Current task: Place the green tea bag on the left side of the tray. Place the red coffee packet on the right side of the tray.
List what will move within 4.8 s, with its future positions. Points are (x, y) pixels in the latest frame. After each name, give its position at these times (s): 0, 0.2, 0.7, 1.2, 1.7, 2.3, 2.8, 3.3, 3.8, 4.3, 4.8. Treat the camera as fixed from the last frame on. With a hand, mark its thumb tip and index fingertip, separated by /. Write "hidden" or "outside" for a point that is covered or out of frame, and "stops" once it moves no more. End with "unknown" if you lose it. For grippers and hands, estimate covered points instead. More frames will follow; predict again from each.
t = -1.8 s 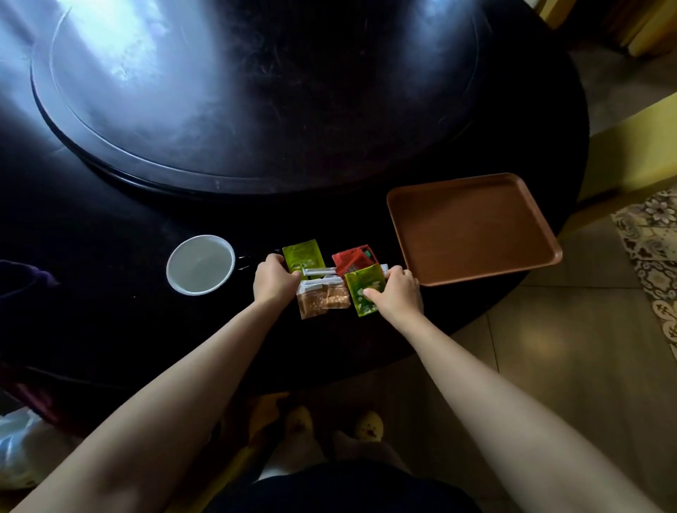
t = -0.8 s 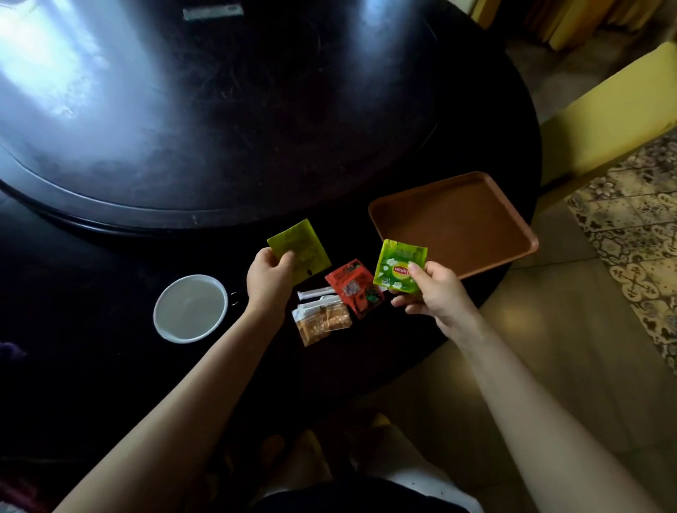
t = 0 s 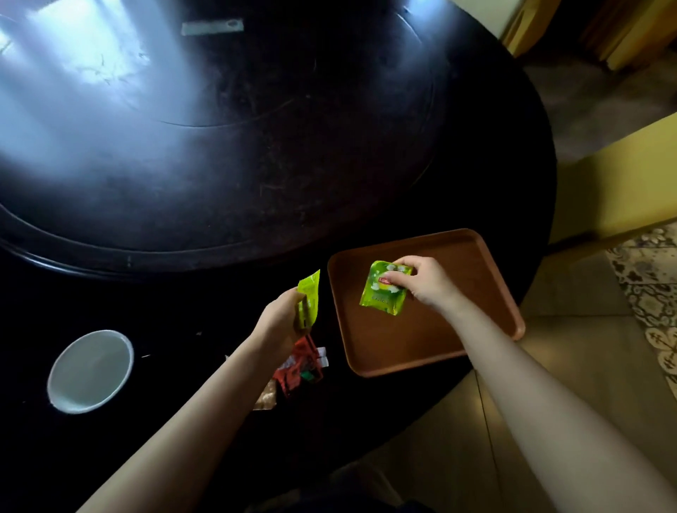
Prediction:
green Lipton tea bag: (386, 287) (367, 279) (354, 278) (353, 272) stops
green Lipton tea bag: (308, 299) (303, 296) (310, 297) (355, 294) (390, 273) (392, 268) stops
red Nescafe coffee packet: (301, 366) (301, 366) (301, 366) (301, 366) (301, 366) (301, 366) (301, 366) (301, 366) (294, 349) (310, 314) (433, 264)
red Nescafe coffee packet: (296, 364) (296, 364) (296, 364) (296, 364) (296, 364) (296, 364) (296, 364) (296, 364) (287, 352) (304, 321) (336, 316)
left hand: (304, 297)/(313, 296) (299, 267)/(328, 292) (313, 281)/(333, 281) (343, 280)/(354, 279) (380, 294)/(375, 292) (371, 284)/(369, 271) (369, 286)/(369, 270) (310, 295)/(315, 284) (291, 351)/(283, 330) (299, 306)/(302, 310) (329, 311)/(333, 298)
right hand: (381, 275)/(385, 271) (358, 271)/(365, 266) (352, 265)/(366, 250) (366, 303)/(369, 299) (397, 282)/(399, 280) (404, 264)/(411, 263) (401, 264)/(409, 264) (376, 279)/(381, 271) (296, 346)/(295, 311) (326, 308)/(327, 307) (442, 279)/(440, 274)

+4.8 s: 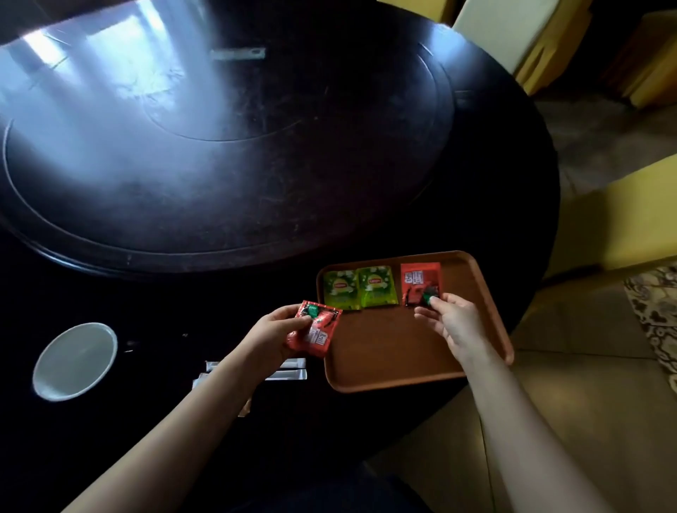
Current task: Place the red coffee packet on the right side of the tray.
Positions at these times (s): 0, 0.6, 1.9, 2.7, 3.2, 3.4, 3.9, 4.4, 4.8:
red Nescafe coffee packet: (421, 285) (426, 262) (413, 281) stops
red Nescafe coffee packet: (315, 328) (346, 309) (343, 307) (402, 310) (423, 287) (460, 278) (449, 281) stops
left hand: (309, 323)/(316, 310) (334, 308)/(341, 298) (334, 308)/(340, 297) (385, 300)/(393, 303) (387, 306)/(386, 295) (337, 310)/(334, 295) (329, 324)/(320, 304) stops
right hand: (429, 300)/(429, 295) (443, 277)/(443, 269) (421, 269)/(425, 255) (386, 280)/(392, 289) (431, 293)/(433, 290) (471, 280)/(475, 277) (464, 279)/(472, 280) (466, 275)/(473, 273) (444, 282)/(458, 271)

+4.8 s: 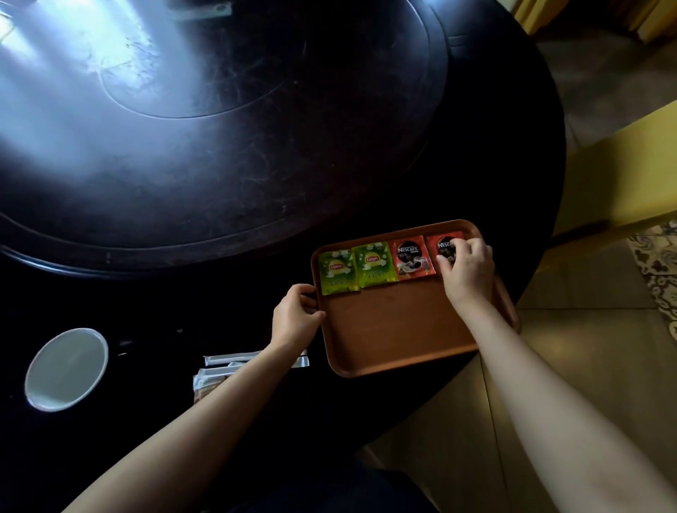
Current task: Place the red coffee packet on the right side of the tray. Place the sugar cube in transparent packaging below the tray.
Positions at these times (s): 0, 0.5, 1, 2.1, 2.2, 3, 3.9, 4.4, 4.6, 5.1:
brown sugar cube in clear wrapper: hidden (238, 395) (240, 387) (263, 338) (280, 334) (352, 341) stops
brown sugar cube in clear wrapper: (205, 386) (205, 386) (211, 391) (223, 342) (242, 338) (294, 324) (366, 321) (397, 333) (394, 331) (390, 333)
white paper-wrapped stick: (243, 358) (243, 358) (236, 362) (277, 374) (301, 362) (377, 334) (407, 330) (424, 328) (421, 327) (418, 328)
white paper-wrapped stick: (233, 370) (233, 370) (226, 376) (252, 404) (280, 391) (378, 342) (418, 347) (436, 338) stops
left hand: (325, 313)/(317, 291) (250, 376)/(245, 352) (228, 394)/(190, 372) (253, 344)/(248, 327) (271, 341)/(267, 324) (297, 315)/(303, 310) (366, 313)/(369, 314) (334, 319)/(325, 306) (329, 325)/(316, 313) (329, 328)/(319, 314)
right hand: (444, 254)/(458, 242) (278, 365)/(280, 340) (272, 356)/(260, 338) (278, 346)/(281, 351) (297, 339)/(301, 340) (360, 338)/(371, 342) (379, 320)/(383, 326) (397, 329)/(406, 332) (395, 326)/(409, 329) (391, 328)/(406, 328)

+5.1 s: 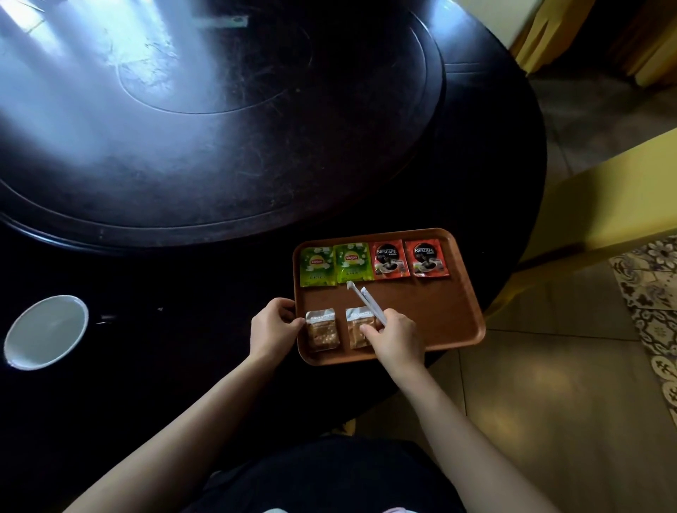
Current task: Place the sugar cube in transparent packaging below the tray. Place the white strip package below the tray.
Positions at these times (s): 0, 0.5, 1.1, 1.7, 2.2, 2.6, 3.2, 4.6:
white paper-wrapped stick: (387, 324) (388, 328) (391, 311) (395, 292) (429, 303) (423, 301) (438, 305) (438, 305)
white paper-wrapped stick: (392, 328) (396, 335) (404, 323) (405, 298) (375, 283) (390, 295) (471, 308) (452, 326)
left hand: (304, 317)/(296, 304) (304, 318)/(296, 304) (349, 286)/(355, 268) (363, 291)/(368, 294) (329, 289)/(332, 298) (339, 297)/(342, 302) (378, 304)/(376, 304) (303, 304)/(295, 289)
right hand: (363, 322)/(377, 324) (361, 322)/(377, 325) (374, 297)/(370, 297) (440, 287)/(434, 285) (458, 296)/(455, 297) (450, 293)/(452, 292) (444, 308)/(440, 303) (426, 324)/(422, 314)

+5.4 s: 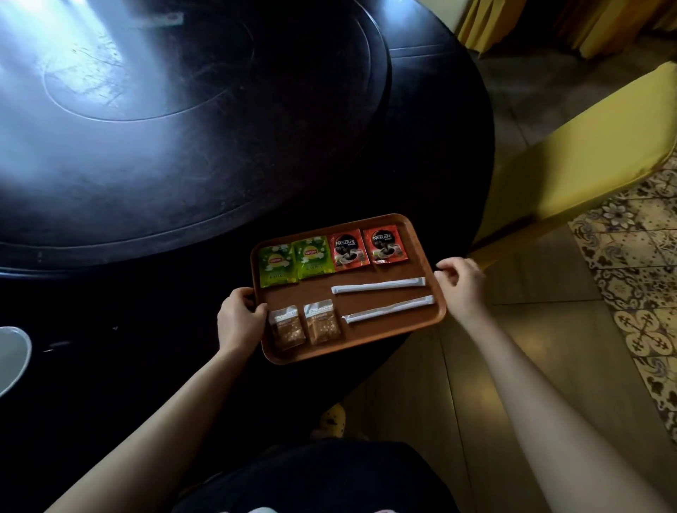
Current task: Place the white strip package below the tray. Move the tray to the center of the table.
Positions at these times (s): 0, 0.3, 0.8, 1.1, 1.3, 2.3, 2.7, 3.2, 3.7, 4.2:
brown rectangular tray: (347, 288) (348, 288) (351, 302) (334, 285) (298, 266) (168, 171) (174, 171) stops
cup with white interior: (8, 362) (8, 362) (8, 362) (8, 362) (8, 362) (8, 362) (8, 362) (8, 362) (8, 362) (4, 333)
left hand: (263, 303)/(254, 291) (261, 305)/(256, 294) (256, 309)/(257, 296) (233, 290)/(234, 277) (197, 273)/(199, 260) (81, 176)/(86, 168) (89, 175)/(96, 167) (43, 214)/(39, 197) outside outside
right hand: (438, 272)/(439, 266) (433, 275)/(434, 270) (440, 304)/(441, 299) (431, 291)/(432, 287) (401, 271)/(403, 266) (254, 172)/(261, 173) (259, 172)/(262, 175) (208, 194)/(218, 180) (42, 363)/(53, 349) (51, 327)/(48, 329)

